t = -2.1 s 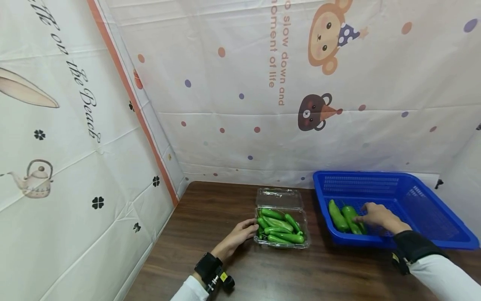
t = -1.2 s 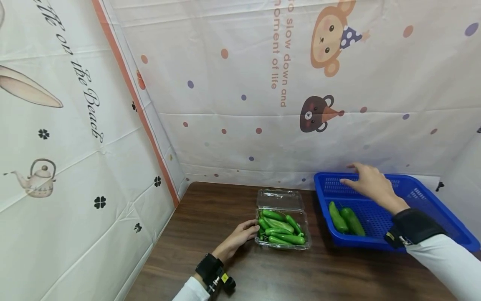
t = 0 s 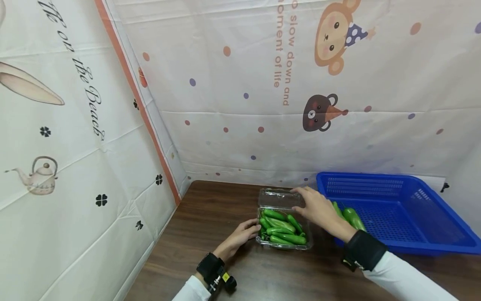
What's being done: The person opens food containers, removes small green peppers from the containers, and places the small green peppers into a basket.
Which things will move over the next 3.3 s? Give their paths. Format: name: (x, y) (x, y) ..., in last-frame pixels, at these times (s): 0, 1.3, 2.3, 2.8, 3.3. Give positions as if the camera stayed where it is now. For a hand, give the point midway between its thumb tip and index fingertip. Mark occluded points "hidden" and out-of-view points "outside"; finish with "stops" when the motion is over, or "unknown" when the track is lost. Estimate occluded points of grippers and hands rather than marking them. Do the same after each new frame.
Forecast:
pair of small curved green peppers: hidden (280, 228) (282, 217) (281, 200) (305, 166)
right hand: (294, 202) (282, 233) (286, 220) (294, 202) (320, 168)

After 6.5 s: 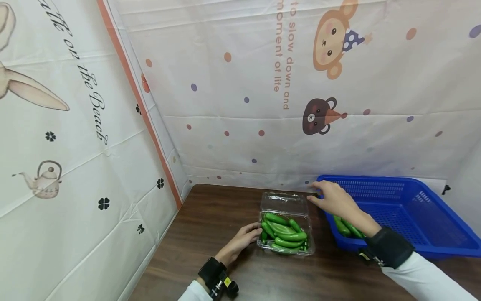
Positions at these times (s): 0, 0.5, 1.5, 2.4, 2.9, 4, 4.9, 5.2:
long slender green pepper: (293, 237) (293, 237) (290, 235) (296, 222) (294, 200) (334, 174) (353, 218) (353, 221)
right hand: (308, 196) (288, 230) (293, 240) (299, 226) (301, 207) (337, 181) (355, 223) unknown

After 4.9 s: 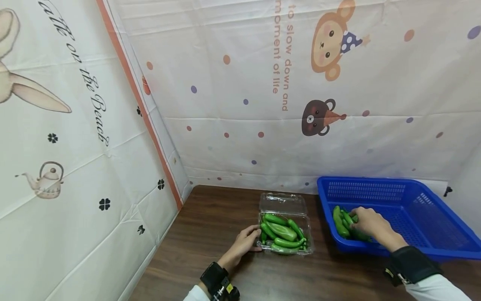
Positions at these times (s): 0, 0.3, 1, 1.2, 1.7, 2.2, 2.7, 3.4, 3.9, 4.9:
long slender green pepper: (352, 220) (352, 223) (351, 230) (351, 230) (351, 230) (351, 230) (351, 230) (351, 230) (351, 230) hidden
small green pepper: (295, 227) (295, 227) (295, 227) (295, 227) (295, 227) (293, 224) (289, 225) (287, 224) (286, 212) (322, 183)

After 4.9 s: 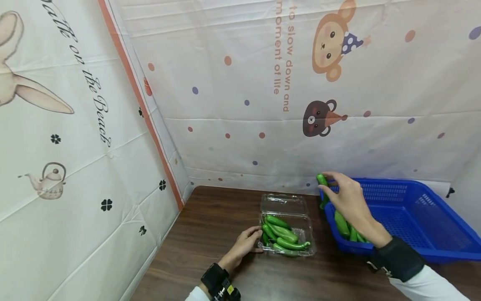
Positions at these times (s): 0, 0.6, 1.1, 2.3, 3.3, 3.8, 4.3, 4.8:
small green pepper: (324, 184) (345, 193) (341, 210) hidden hidden hidden hidden hidden
pair of long green peppers: (290, 247) (290, 247) (290, 247) (290, 247) (290, 247) (282, 242) (280, 243) (282, 239)
right hand: (322, 183) (346, 192) (342, 211) (332, 203) (283, 233) (278, 245) stops

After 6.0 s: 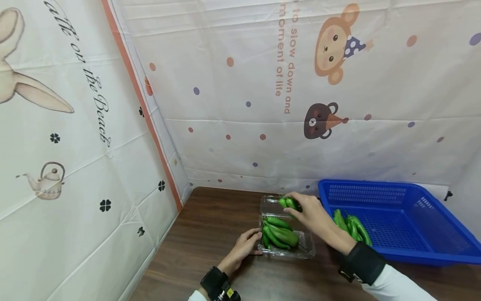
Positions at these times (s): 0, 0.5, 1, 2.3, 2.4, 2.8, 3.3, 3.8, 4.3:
pair of long green peppers: (289, 203) (312, 181) (337, 184) (346, 225) (346, 225) (350, 231) stops
right hand: (286, 207) (311, 185) (336, 183) (344, 226) (344, 225) (344, 204) (321, 174) (281, 216) (273, 233)

